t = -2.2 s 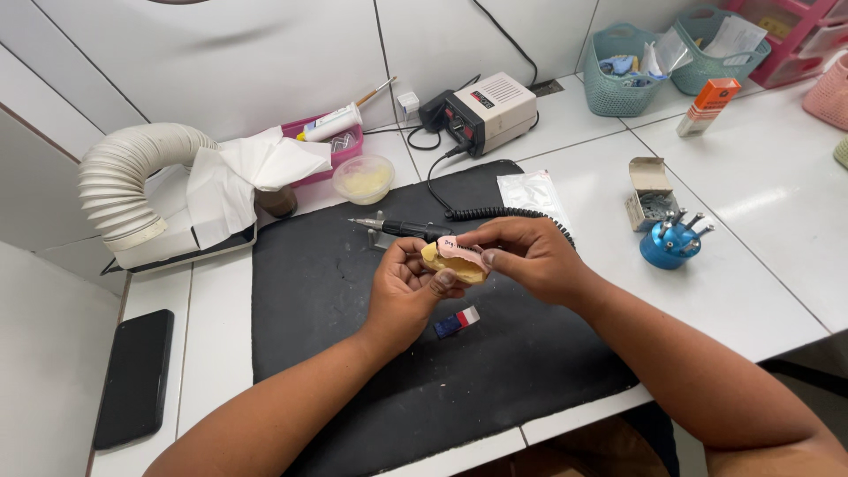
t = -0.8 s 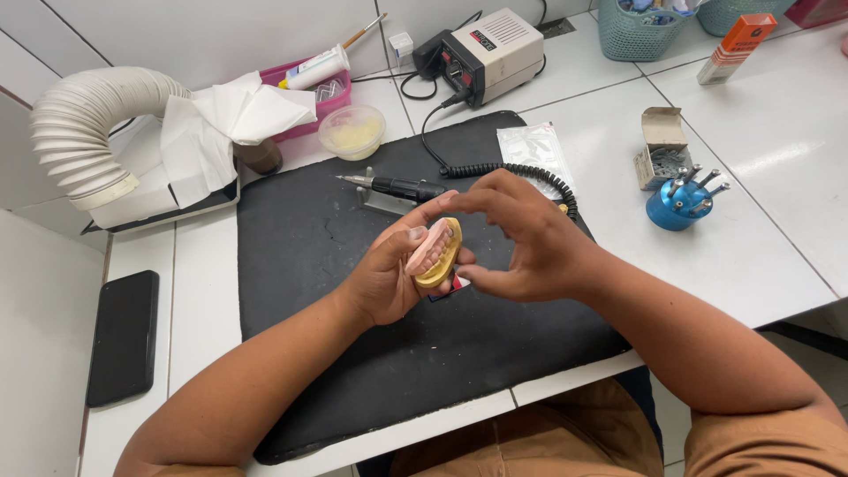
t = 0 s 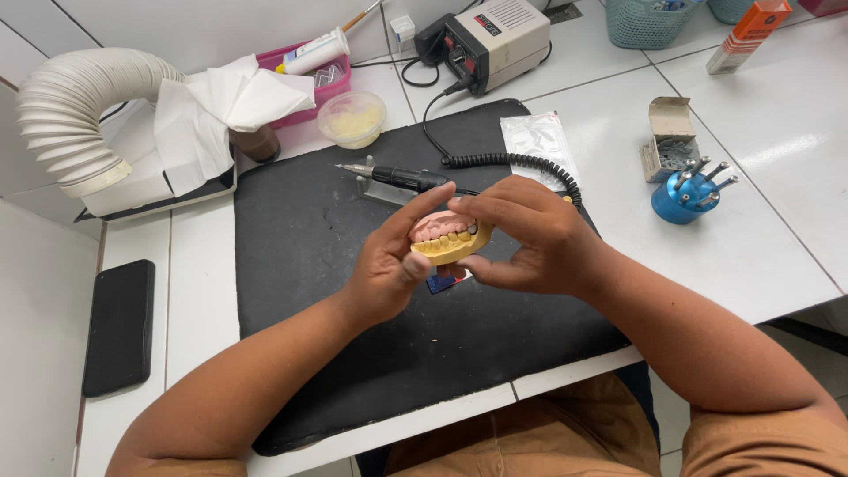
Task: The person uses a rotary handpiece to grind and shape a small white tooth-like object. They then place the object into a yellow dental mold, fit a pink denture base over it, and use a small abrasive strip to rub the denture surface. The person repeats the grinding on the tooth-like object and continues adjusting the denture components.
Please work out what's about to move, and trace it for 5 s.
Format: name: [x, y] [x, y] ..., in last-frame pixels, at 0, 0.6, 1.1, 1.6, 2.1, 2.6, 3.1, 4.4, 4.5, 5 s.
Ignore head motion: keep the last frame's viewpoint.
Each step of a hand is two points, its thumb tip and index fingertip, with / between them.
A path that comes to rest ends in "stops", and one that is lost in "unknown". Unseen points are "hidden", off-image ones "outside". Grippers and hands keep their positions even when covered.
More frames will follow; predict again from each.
yellow dental mold: [453, 245] [448, 269] [453, 268] [452, 287] [456, 302] [457, 271] [456, 277] [465, 308] [466, 309] [465, 299]
pink denture base: [441, 227] [439, 247] [445, 247] [445, 265] [446, 285] [443, 250] [445, 254] [451, 301] [452, 300] [457, 283]
small white tooth crown: [472, 228] hidden hidden [474, 267] [477, 286] [477, 250] hidden [483, 292] [483, 291] [483, 282]
left hand: [414, 264]/[446, 194] [453, 293]/[451, 219] [474, 307]/[456, 223] [472, 327]/[463, 242] [474, 345]/[461, 265] [478, 305]/[462, 226] [480, 304]/[462, 231] [481, 347]/[481, 274] [481, 347]/[481, 276] [478, 335]/[463, 264]
right hand: [468, 265]/[459, 206] [470, 264]/[467, 249] [470, 282]/[473, 247] [470, 300]/[487, 265] [478, 322]/[489, 272] [472, 285]/[473, 231] [473, 283]/[478, 246] [479, 320]/[495, 263] [477, 314]/[490, 252] [473, 305]/[475, 251]

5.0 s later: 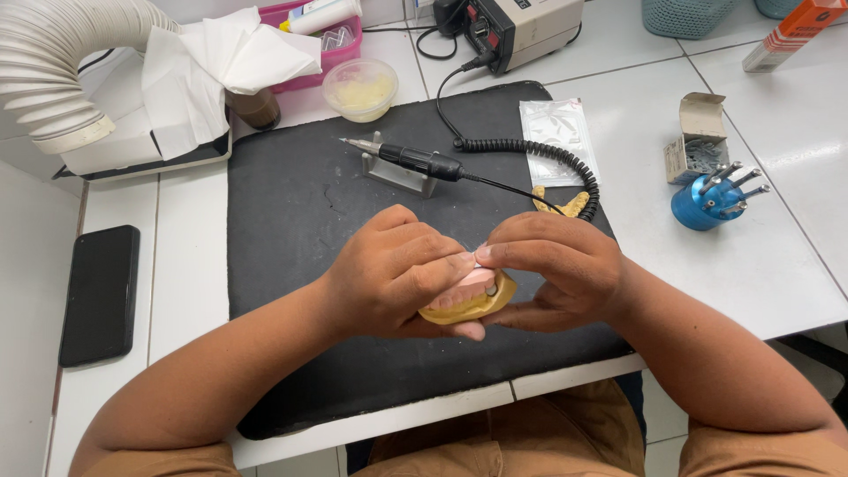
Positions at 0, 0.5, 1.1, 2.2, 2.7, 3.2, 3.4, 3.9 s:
yellow dental mold: [470, 306] [476, 271] [437, 283] [431, 326] [446, 343] [452, 331] [453, 333] [454, 321]
pink denture base: [462, 288] [469, 249] [423, 263] [415, 304] [430, 325] [441, 311] [443, 313] [443, 306]
small white tooth crown: [492, 289] [500, 259] [458, 268] [453, 300] [469, 321] [477, 313] [478, 316] [475, 307]
left hand: [482, 345]/[472, 269] [483, 309]/[477, 226] [453, 322]/[435, 246] [456, 354]/[421, 284] [460, 381]/[445, 309] [465, 372]/[456, 300] [467, 368]/[456, 300] [468, 343]/[449, 296]
right hand: [478, 311]/[486, 255] [491, 287]/[494, 239] [456, 302]/[453, 255] [451, 324]/[461, 280] [469, 354]/[470, 288] [461, 344]/[461, 282] [463, 343]/[461, 284] [466, 332]/[464, 280]

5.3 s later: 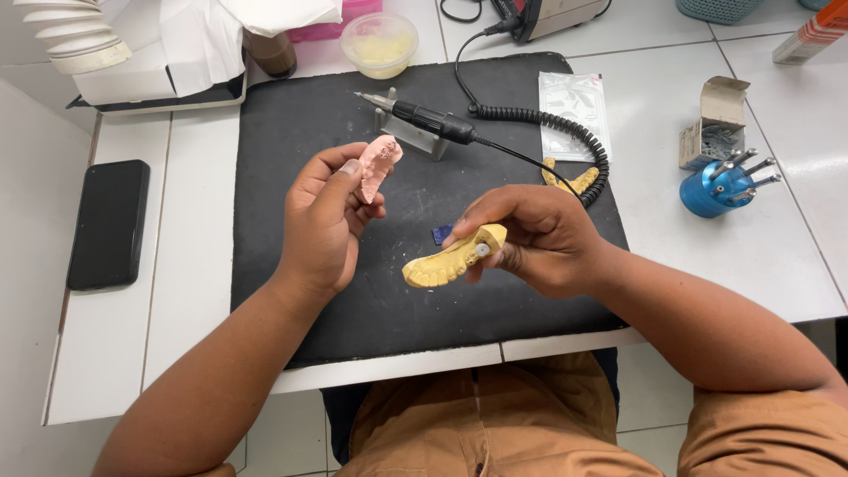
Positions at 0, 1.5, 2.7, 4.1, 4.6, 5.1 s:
yellow dental mold: [452, 262] [453, 250] [455, 175] [425, 203] [418, 210] [410, 213]
pink denture base: [378, 166] [408, 217] [398, 229] [399, 171] [402, 183] [400, 189]
small blue, red and white strip: [444, 235] [444, 235] [444, 235] [444, 235] [460, 250] [452, 256]
small white tooth crown: [482, 249] [482, 239] [472, 166] [439, 195] [434, 202] [420, 199]
left hand: [354, 165]/[369, 151] [396, 196]/[412, 199] [399, 239]/[402, 217] [417, 219]/[407, 159] [406, 223]/[408, 175] [405, 235]/[408, 182]
right hand: [487, 258]/[461, 236] [490, 248]/[465, 225] [481, 179]/[472, 164] [451, 216]/[441, 179] [458, 244]/[461, 218] [463, 248]/[471, 231]

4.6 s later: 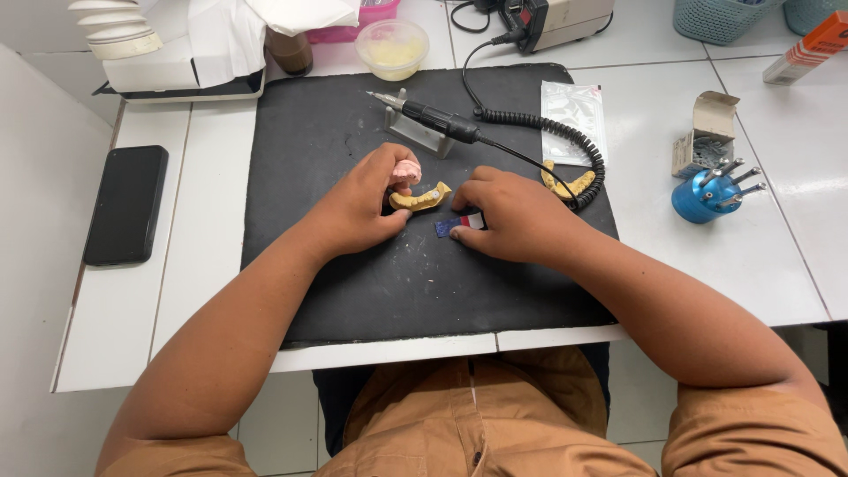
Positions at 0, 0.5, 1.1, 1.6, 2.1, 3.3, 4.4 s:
yellow dental mold: [420, 200] [412, 202] [408, 207] [403, 208] [414, 204] [424, 206] [422, 202]
pink denture base: [405, 174] [404, 179] [405, 181] [405, 180] [403, 177] [413, 190] [417, 190]
small blue, red and white strip: [458, 224] [451, 231] [420, 188] [418, 184] [436, 185] [432, 196] [440, 186]
left hand: [407, 212]/[411, 166] [407, 223]/[411, 173] [406, 223]/[409, 174] [406, 221]/[409, 176] [397, 211]/[408, 170] [411, 205]/[429, 181] [422, 211]/[436, 175]
right hand: [456, 234]/[460, 209] [460, 239]/[469, 222] [437, 196]/[440, 187] [437, 201]/[432, 194] [454, 190]/[447, 180] [448, 207]/[440, 193] [438, 215]/[438, 173]

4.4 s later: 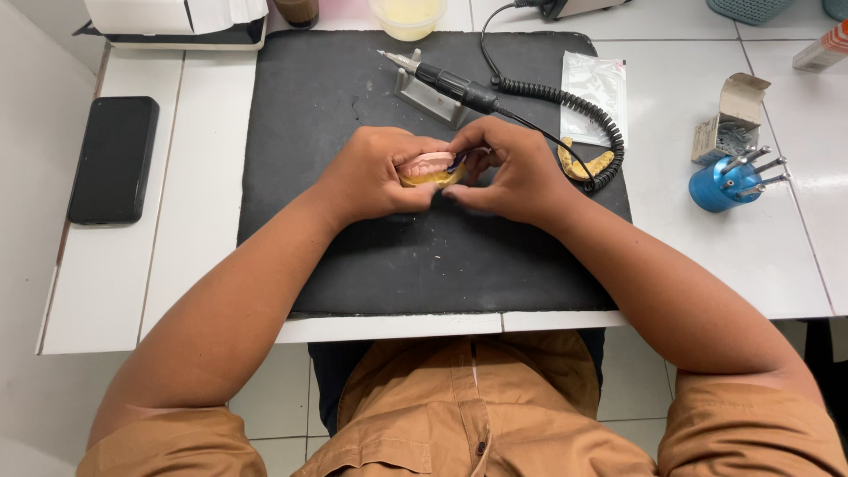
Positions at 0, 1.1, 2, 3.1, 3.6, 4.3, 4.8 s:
yellow dental mold: [432, 178] [451, 221] [449, 208] [478, 175] [478, 175] [473, 181] [475, 182]
pink denture base: [427, 164] [445, 194] [441, 175] [459, 157] [458, 160] stops
small blue, red and white strip: [457, 160] [466, 171] [472, 133] [474, 112] [468, 117] [455, 120] [458, 117]
small white tooth crown: hidden [468, 205] [470, 184] hidden hidden hidden hidden
left hand: [431, 187]/[448, 149] [465, 248]/[432, 197] [473, 226]/[443, 178] [455, 183]/[467, 142] [457, 188]/[469, 149] [454, 186]/[467, 172] [457, 185]/[467, 160]
right hand: [448, 192]/[450, 147] [466, 217]/[493, 168] [475, 204]/[481, 183] [487, 188]/[503, 163] [486, 190]/[504, 161] [482, 190]/[500, 161] [482, 197]/[501, 163]

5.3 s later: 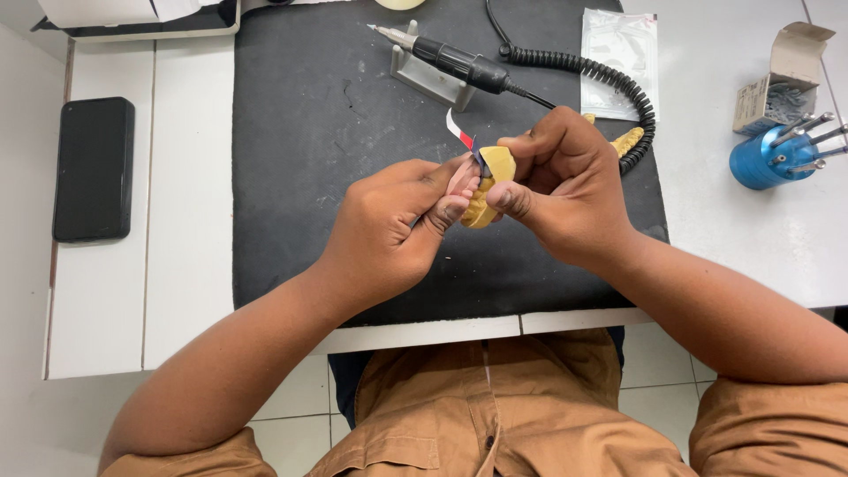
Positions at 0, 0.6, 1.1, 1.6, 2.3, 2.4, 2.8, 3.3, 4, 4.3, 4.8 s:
yellow dental mold: [489, 187] [487, 157] [477, 181] [460, 197] [385, 124] [349, 101] [375, 121] [391, 119] [348, 140] [360, 150] [428, 195]
pink denture base: [464, 179] [378, 125] [361, 152] stops
small blue, red and white strip: [466, 139] hidden hidden hidden [461, 209] stops
black rotary handpiece: [447, 60] [447, 60] [447, 60] [447, 60] [427, 72] [415, 64] outside outside [379, 150] [408, 158] [521, 177]
small white tooth crown: hidden [505, 136] [492, 154] [468, 169] [379, 96] [343, 66] [365, 86] [383, 83] [424, 120] [441, 135] [469, 161]
left hand: [469, 201]/[473, 176] [388, 126]/[382, 114] [451, 263]/[469, 110] [448, 266]/[476, 141] [404, 172]/[367, 59] [375, 146]/[324, 43] [399, 178]/[349, 56] [410, 180]/[374, 57] [418, 199]/[324, 137] [428, 206]/[347, 122] [429, 241]/[428, 157]
right hand: [500, 193]/[515, 160] [513, 138]/[504, 102] [504, 158]/[484, 130] [482, 169]/[467, 147] [442, 79]/[456, 45] [424, 96]/[434, 66] outside outside [369, 171]/[379, 135] [387, 166]/[400, 146] [473, 180]/[487, 158]

